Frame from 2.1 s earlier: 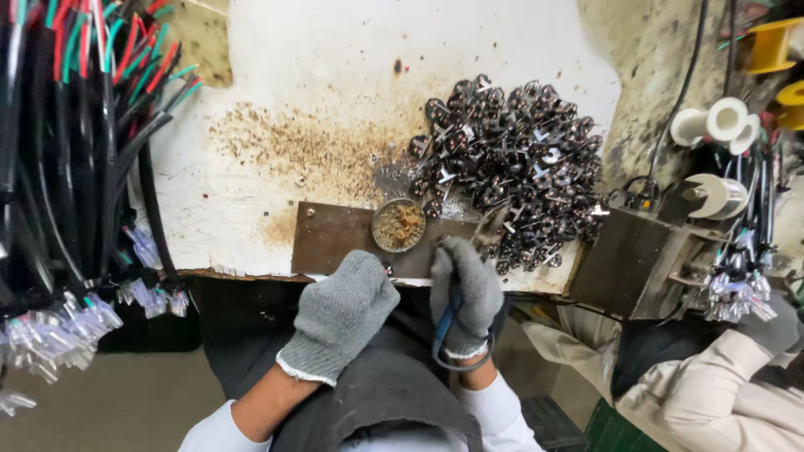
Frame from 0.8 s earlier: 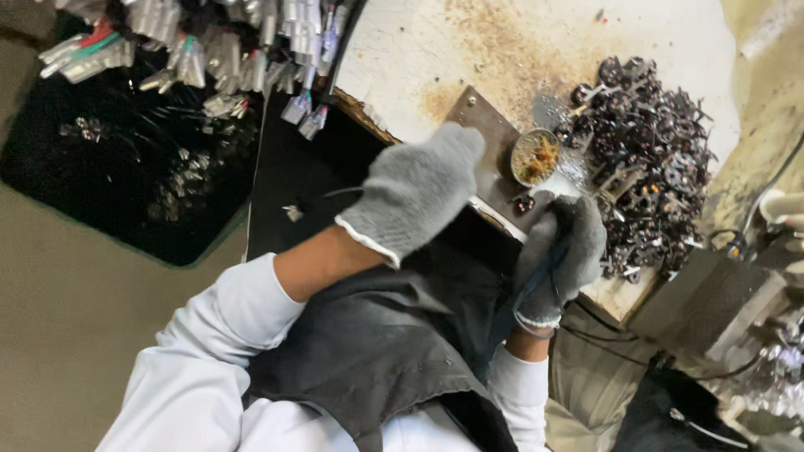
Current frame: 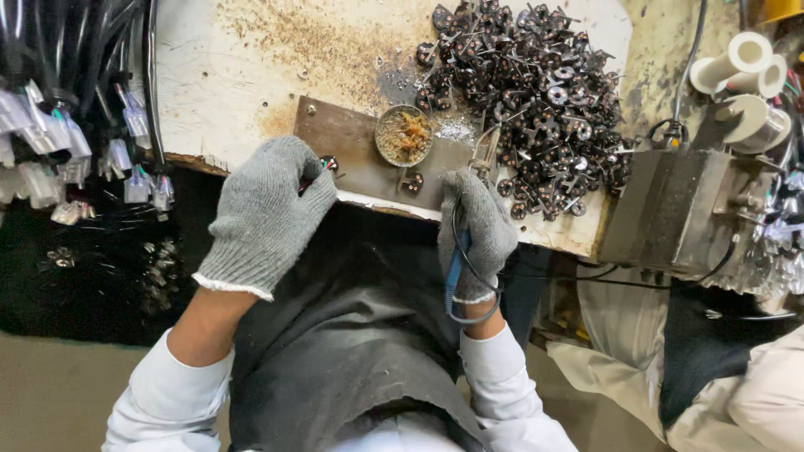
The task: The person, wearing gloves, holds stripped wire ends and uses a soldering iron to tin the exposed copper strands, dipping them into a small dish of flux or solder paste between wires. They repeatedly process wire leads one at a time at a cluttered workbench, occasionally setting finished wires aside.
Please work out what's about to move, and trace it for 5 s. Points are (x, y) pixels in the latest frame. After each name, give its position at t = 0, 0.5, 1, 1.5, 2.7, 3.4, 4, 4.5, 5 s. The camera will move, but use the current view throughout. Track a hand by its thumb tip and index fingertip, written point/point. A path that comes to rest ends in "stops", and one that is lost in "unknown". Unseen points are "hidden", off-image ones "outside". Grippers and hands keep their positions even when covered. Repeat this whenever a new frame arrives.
blue-handled soldering iron: (467, 216) (463, 214) (466, 206) (537, 246) (526, 220) (466, 253) (462, 243) (482, 241) (465, 235)
black cable with colored leads: (283, 201) (289, 290) hidden hidden hidden hidden hidden hidden hidden
black cable with colored leads: hidden hidden hidden outside (363, 254) (374, 277) (370, 244) (359, 190) (321, 184)
round black contact disc: (328, 164) (329, 219) hidden hidden hidden hidden hidden hidden hidden
left hand: (325, 181)/(307, 178) (281, 254)/(274, 241) unknown
right hand: (446, 190)/(455, 177) (448, 186)/(452, 175) (449, 180)/(466, 160) (517, 226)/(530, 204) (431, 245)/(479, 199) (417, 260)/(451, 218) (415, 247)/(453, 212) (432, 240)/(477, 215) (427, 216)/(444, 201)

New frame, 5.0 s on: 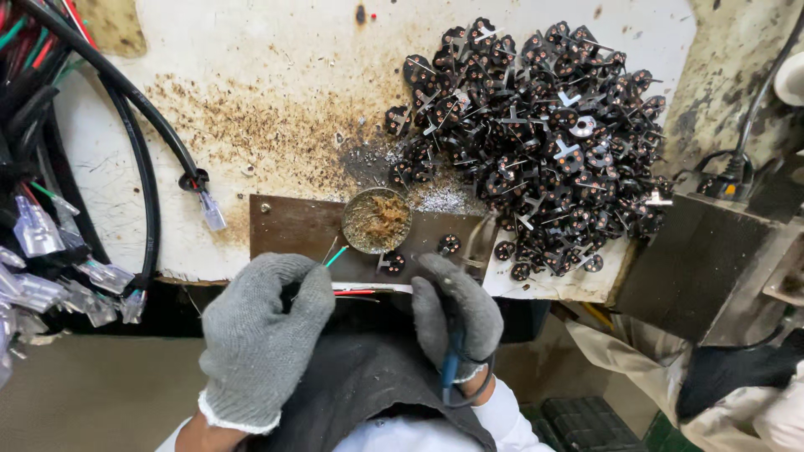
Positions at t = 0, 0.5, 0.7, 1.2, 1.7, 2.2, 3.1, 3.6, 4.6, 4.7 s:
blue-handled soldering iron: (461, 311) (482, 340) (478, 342) (459, 350) (474, 345) (458, 350) (472, 316) (502, 298) (439, 320) (451, 319)
black cable with colored leads: (291, 291) (334, 311) (337, 313) (337, 314) (338, 315) (341, 315) (336, 299) (334, 302) (347, 305) (342, 301)
round black contact disc: (392, 262) (380, 270) (381, 271) (377, 268) (378, 268) (379, 271) (377, 260) (377, 262) (376, 269) (379, 290)
left hand: (345, 282)/(335, 271) (374, 298)/(358, 282) (377, 300)/(362, 284) (381, 305)/(365, 284) (381, 304)/(362, 287) (379, 302)/(368, 285) (375, 279)/(360, 272) (376, 284)/(359, 275) (377, 304)/(366, 278) (378, 323)/(375, 293)
right hand: (422, 283)/(437, 274) (444, 330)/(452, 303) (437, 338)/(447, 310) (414, 347)/(428, 313) (444, 334)/(447, 305) (426, 348)/(438, 314) (436, 312)/(437, 285) (517, 298)/(535, 272) (402, 305)/(405, 294) (406, 311)/(413, 299)

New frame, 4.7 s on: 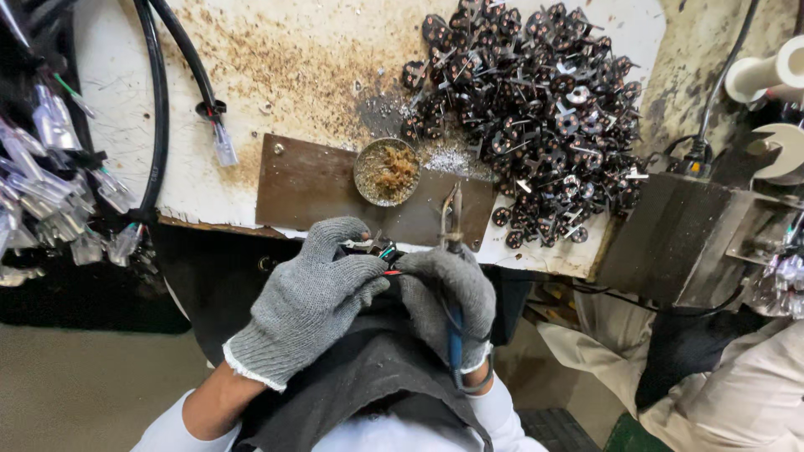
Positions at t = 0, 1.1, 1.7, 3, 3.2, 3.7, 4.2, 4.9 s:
blue-handled soldering iron: (451, 282) (470, 286) (495, 248) (430, 275) (413, 273) (426, 270) (479, 307) (432, 311)
black cable with colored leads: (345, 261) (365, 309) (352, 284) (344, 255) (334, 259) (344, 268) stops
round black contact disc: (384, 249) (404, 286) hidden (402, 245) (391, 251) (382, 243) stops
left hand: (381, 283)/(380, 252) (395, 315)/(394, 299) (385, 269)/(381, 262) (376, 235)/(364, 232) (364, 246)/(362, 240) (373, 258)/(363, 247) (379, 265)/(362, 257) (378, 258)/(358, 256)
right hand: (406, 277)/(416, 261) (416, 313)/(461, 264) (437, 257)/(483, 227) (386, 252)/(408, 248) (380, 257)/(408, 253) (395, 245)/(405, 243) (444, 298)/(443, 279) (400, 319)/(414, 292)

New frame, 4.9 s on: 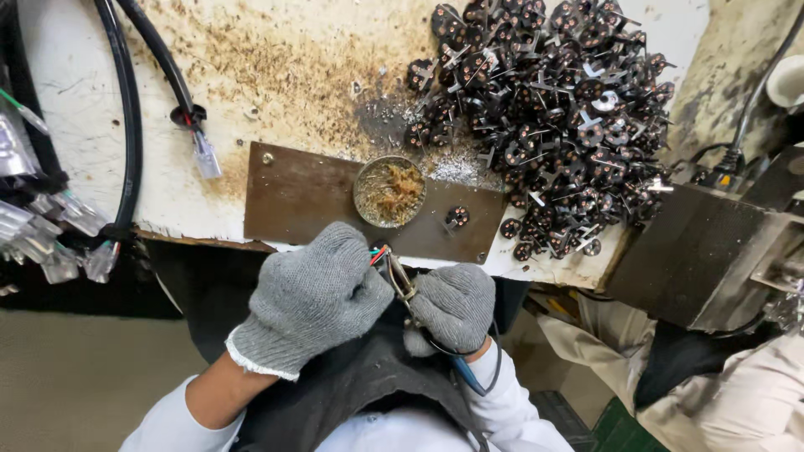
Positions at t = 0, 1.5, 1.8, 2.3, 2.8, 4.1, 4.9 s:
blue-handled soldering iron: (433, 324) (465, 322) (547, 302) (489, 267) (410, 320) (434, 282) (434, 248)
black cable with colored leads: (344, 281) (347, 278) (348, 272) (348, 269) (301, 254) (313, 261) hidden
round black contact disc: (381, 251) (383, 252) (384, 252) (388, 246) (330, 221) (342, 225) hidden
round black contact disc: (457, 216) (457, 216) (457, 216) (461, 212) hidden (393, 226) (393, 226)
left hand: (378, 269)/(355, 268) (383, 268)/(363, 265) (375, 264)/(361, 263) (382, 256)/(367, 256) (328, 239)/(304, 238) (338, 229)/(315, 233) unknown
right hand: (399, 333)/(415, 303) (422, 312)/(426, 285) (507, 270)/(500, 254) (473, 234)/(501, 214) (401, 253)/(423, 241) (425, 242)/(435, 226) (429, 222)/(428, 203)

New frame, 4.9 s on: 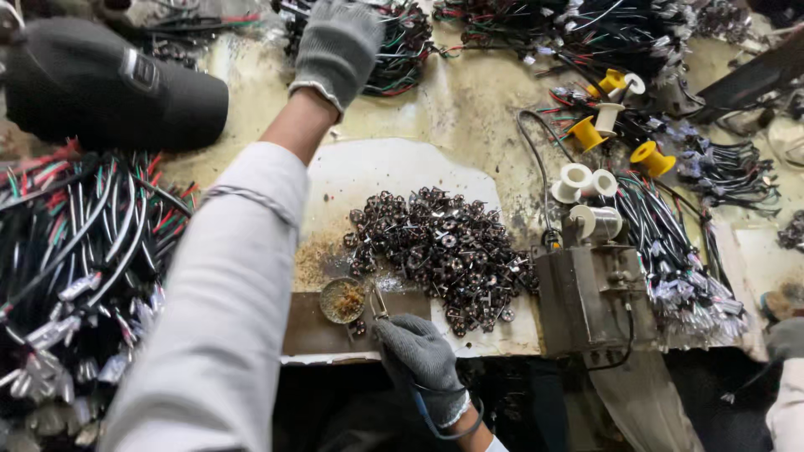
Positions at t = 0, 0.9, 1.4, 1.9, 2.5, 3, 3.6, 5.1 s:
blue-handled soldering iron: (397, 352) (457, 345) (428, 407) (432, 388) (417, 372) (427, 358) (388, 361) (428, 405)
black cable with colored leads: hidden (318, 394) (332, 438) (338, 424) (347, 414) (329, 406) (305, 356) (317, 386)
round black contact disc: (357, 328) (357, 328) (357, 328) (357, 328) (357, 328) (357, 328) (357, 328) (348, 345)
right hand: (387, 332)/(383, 320) (427, 357)/(435, 327) (409, 397)/(433, 354) (394, 409)/(416, 365) (384, 402)/(407, 349) (389, 373)/(411, 330) (370, 361)/(369, 341) (403, 396)/(406, 383)

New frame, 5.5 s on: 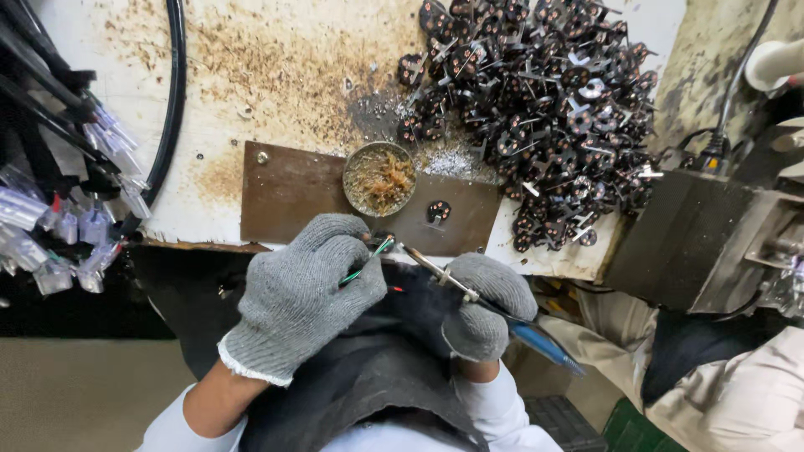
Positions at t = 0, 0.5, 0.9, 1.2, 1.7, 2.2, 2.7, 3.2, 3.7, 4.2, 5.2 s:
blue-handled soldering iron: (490, 306) (465, 321) (476, 309) (468, 309) (543, 285) (490, 248) (505, 326) (466, 305) (471, 264) (418, 280) (414, 282)
black cable with colored leads: (329, 286) (333, 285) (331, 286) (329, 283) (329, 280) (325, 281) (350, 318) (355, 322) (326, 254) (317, 295) (322, 270)
round black contact disc: (381, 241) (376, 240) (382, 239) (382, 241) (383, 239) (384, 239) (390, 280) (390, 285) (381, 230) (378, 249) (374, 247)
left hand: (378, 267)/(360, 254) (380, 266)/(362, 251) (380, 264)/(361, 251) (378, 264)/(362, 250) (381, 259)/(364, 247) (379, 257)/(365, 242) (387, 330)/(382, 308) (403, 327)/(394, 309) (371, 234)/(351, 230) (358, 273)/(350, 262) (357, 250)/(340, 244)
right hand: (454, 300)/(449, 274) (431, 311)/(433, 283) (435, 310)/(436, 278) (439, 291)/(432, 272) (537, 290)/(531, 233) (474, 249)/(486, 223) (460, 323)/(499, 290) (417, 294)/(424, 283) (432, 237)/(456, 233) (365, 274)/(404, 266) (384, 259)/(400, 252)

